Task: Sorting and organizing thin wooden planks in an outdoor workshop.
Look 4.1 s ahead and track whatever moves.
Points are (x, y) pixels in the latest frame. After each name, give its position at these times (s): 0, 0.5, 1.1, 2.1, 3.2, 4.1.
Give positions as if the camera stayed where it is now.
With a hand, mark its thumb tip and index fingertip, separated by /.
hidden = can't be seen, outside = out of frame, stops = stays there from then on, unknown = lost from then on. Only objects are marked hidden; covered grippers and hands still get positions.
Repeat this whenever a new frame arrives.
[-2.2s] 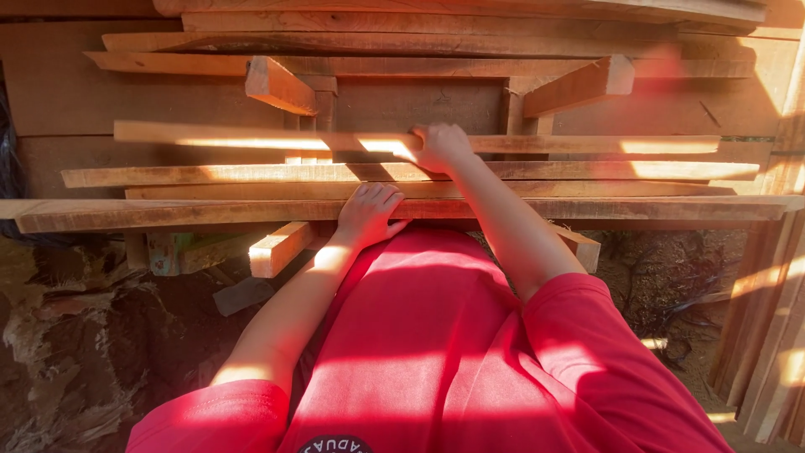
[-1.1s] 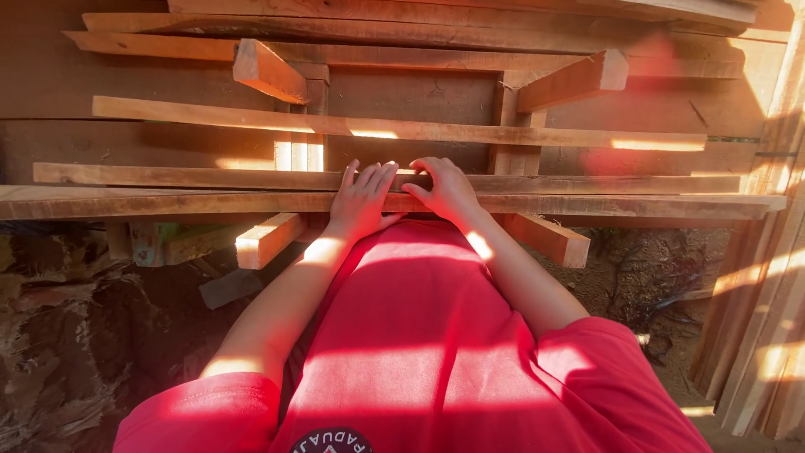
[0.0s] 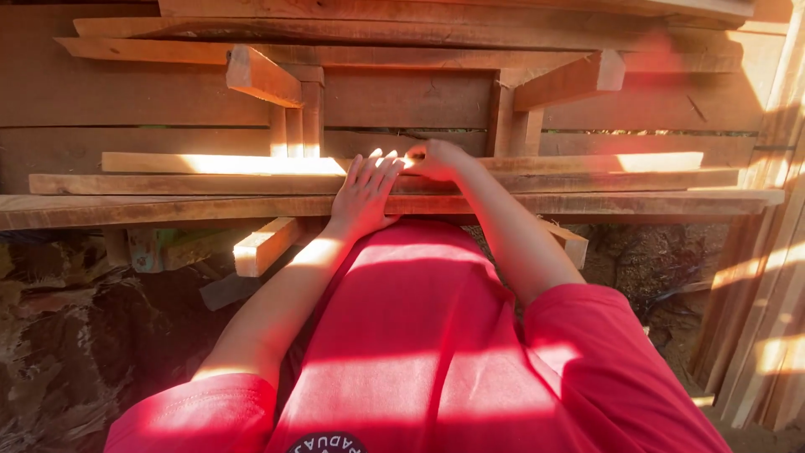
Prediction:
right hand: (404, 169)/(409, 160) (403, 170)/(422, 171) (399, 174)/(417, 169) (402, 163)/(421, 166) (411, 156)/(419, 159) (406, 165)/(413, 158)

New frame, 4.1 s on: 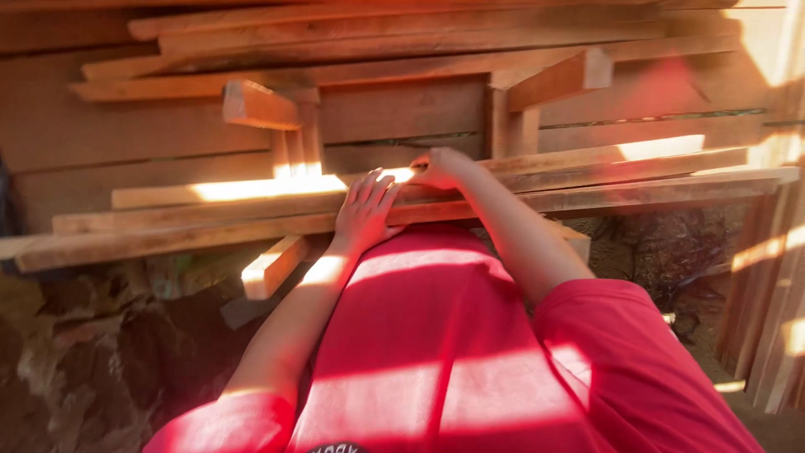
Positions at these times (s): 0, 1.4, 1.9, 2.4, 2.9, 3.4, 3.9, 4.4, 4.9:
long pinkish wooden plank: hidden hidden hidden outside outside (409, 3) (419, 122) (407, 117) (402, 141)
left hand: (401, 226)/(397, 184) (405, 223)/(390, 189) (402, 109)/(391, 116) outside outside (340, 18)/outside (380, 141)/(383, 117) (384, 135)/(383, 113) (372, 137)/(357, 148)
right hand: (406, 177)/(413, 168) (397, 176)/(415, 175) (396, 81)/(408, 86) outside outside (465, 1)/(485, 30) (458, 128)/(466, 110) (434, 123)/(437, 106) (413, 135)/(435, 137)

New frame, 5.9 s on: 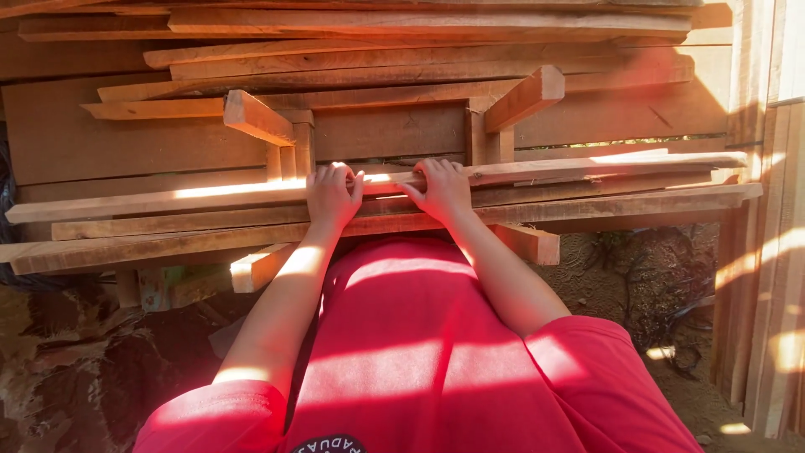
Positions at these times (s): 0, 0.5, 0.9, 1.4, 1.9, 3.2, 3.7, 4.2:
long pinkish wooden plank: (385, 184) (389, 190) (384, 200) (388, 204) (389, 203) (392, 203) (391, 207) (394, 199)
left hand: (362, 175)/(351, 178) (366, 186)/(356, 186) (369, 201)/(361, 191) (372, 214)/(364, 205) (371, 212)/(373, 193) (388, 232)/(381, 191) (390, 231)/(381, 192) (390, 176)/(375, 178)
right hand: (403, 187)/(418, 169) (403, 200)/(418, 177) (406, 211)/(413, 187) (409, 215)/(420, 201) (407, 212)/(404, 192) (388, 190)/(407, 190) (385, 193)/(408, 191) (390, 185)/(404, 187)

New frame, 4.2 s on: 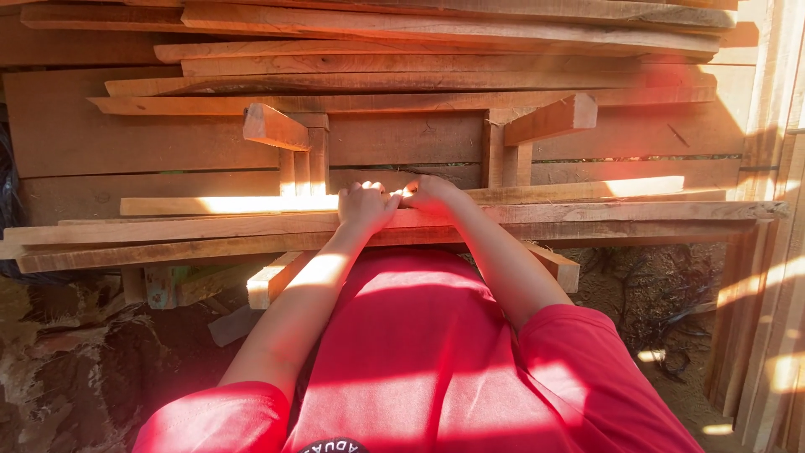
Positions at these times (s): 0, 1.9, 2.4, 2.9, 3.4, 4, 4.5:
long pale wooden plank: hidden outside (410, 153) (408, 148) (393, 153) (391, 181) (389, 201)
left hand: (400, 194)/(384, 193) outside (352, 171)/(352, 146) (369, 159)/(367, 148) (370, 168)/(373, 149) (375, 187)/(366, 171) (371, 196)/(367, 201)
right hand: (400, 204)/(414, 205) outside (468, 159)/(477, 134) (446, 156)/(456, 148) (406, 143)/(422, 148) (400, 183)/(415, 179) (400, 196)/(406, 195)

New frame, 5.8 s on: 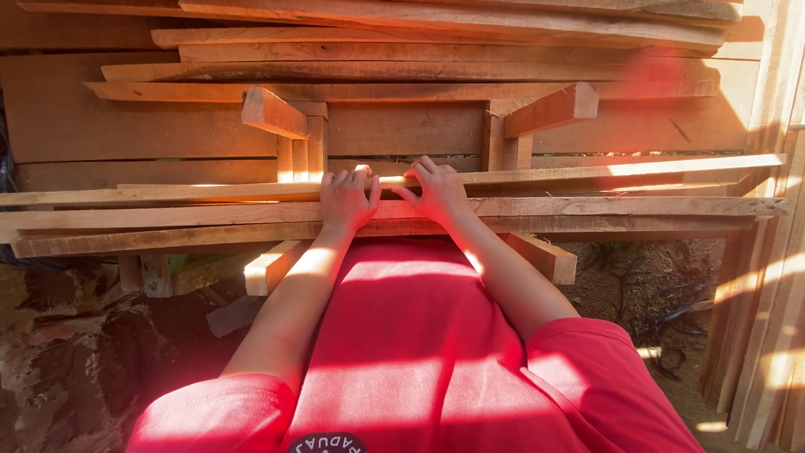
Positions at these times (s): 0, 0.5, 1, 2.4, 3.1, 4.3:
left hand: (375, 179)/(367, 174) (375, 179)/(368, 189) (376, 179)/(368, 188) (375, 181)/(369, 188) (372, 182)/(367, 191) (366, 172)/(356, 196)

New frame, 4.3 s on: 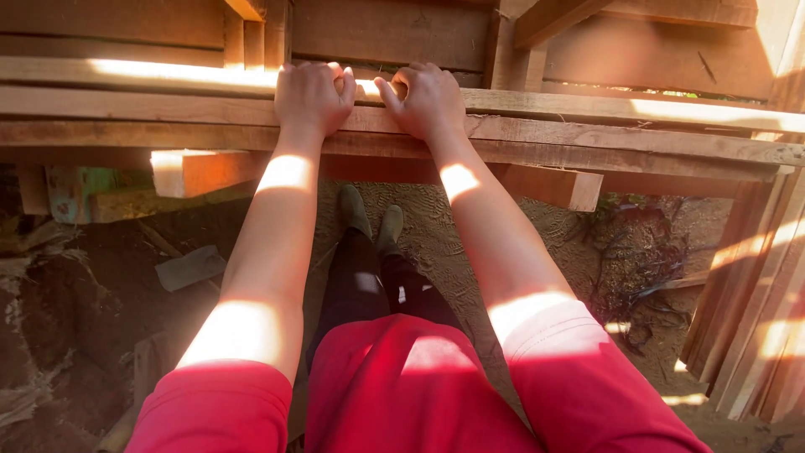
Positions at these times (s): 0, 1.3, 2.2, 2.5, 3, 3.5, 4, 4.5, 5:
long pale wooden plank: (367, 91) (369, 93) (375, 98) (376, 102) (375, 95) (374, 109) (367, 107) (371, 107) (366, 101)
left hand: (343, 70)/(328, 103) (354, 91)/(343, 99) (359, 86)/(352, 95) (363, 89)/(352, 98) (364, 87)/(356, 83) (359, 95)/(349, 107) (365, 112)/(359, 104) (372, 109)/(356, 106) (362, 101)/(357, 106)
right hand: (377, 79)/(403, 97) (384, 78)/(398, 86) (387, 106)/(398, 97) (390, 108)/(400, 94) (389, 104)/(402, 92) stops

